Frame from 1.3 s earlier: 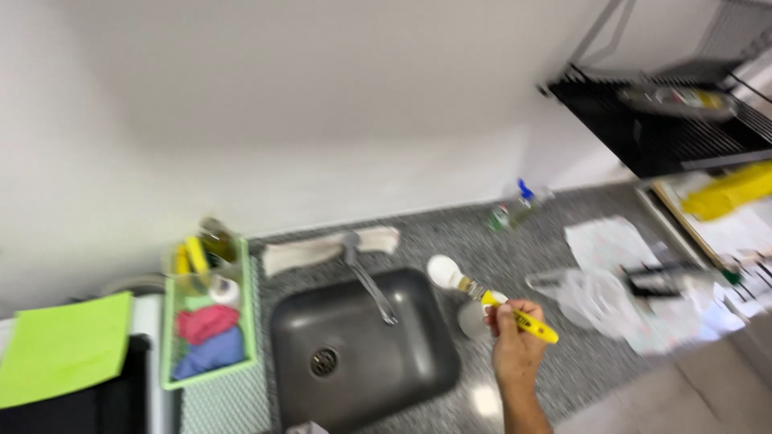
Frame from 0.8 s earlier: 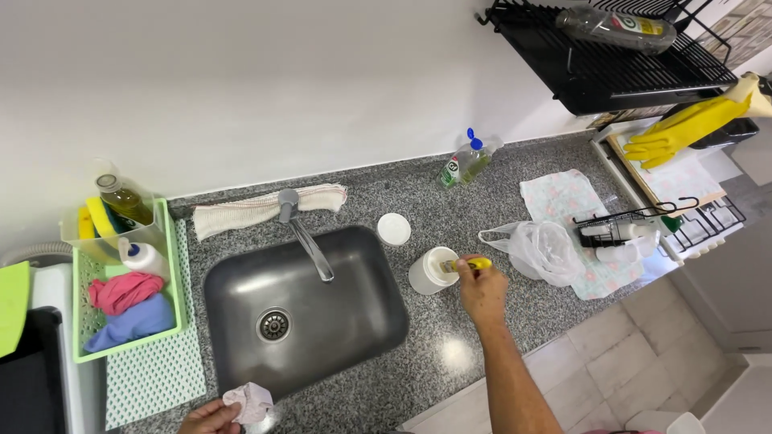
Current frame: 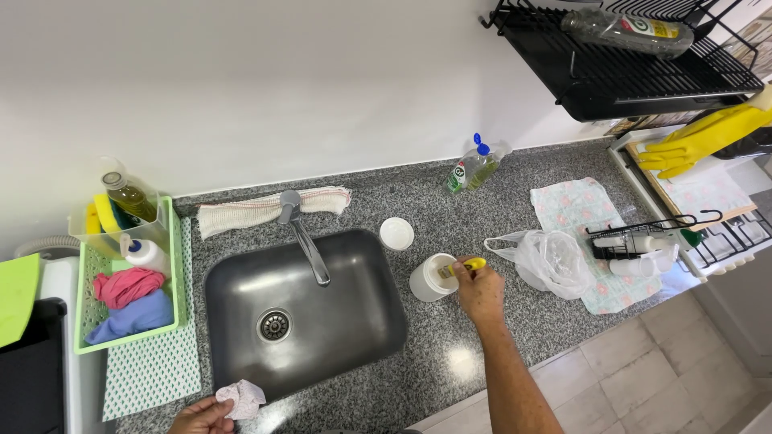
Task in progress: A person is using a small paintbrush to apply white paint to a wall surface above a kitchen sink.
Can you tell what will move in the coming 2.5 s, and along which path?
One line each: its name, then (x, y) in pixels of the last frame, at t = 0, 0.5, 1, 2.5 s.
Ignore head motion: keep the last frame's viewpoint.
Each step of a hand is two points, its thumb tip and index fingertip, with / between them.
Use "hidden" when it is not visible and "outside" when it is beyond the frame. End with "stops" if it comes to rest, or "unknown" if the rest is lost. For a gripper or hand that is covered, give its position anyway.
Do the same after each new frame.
yellow-handled paintbrush: (462, 266) (479, 276) (486, 289) (481, 296)
right hand: (456, 267)/(456, 266) (486, 272)/(482, 269) (509, 289)/(496, 287) (494, 300)/(487, 299)

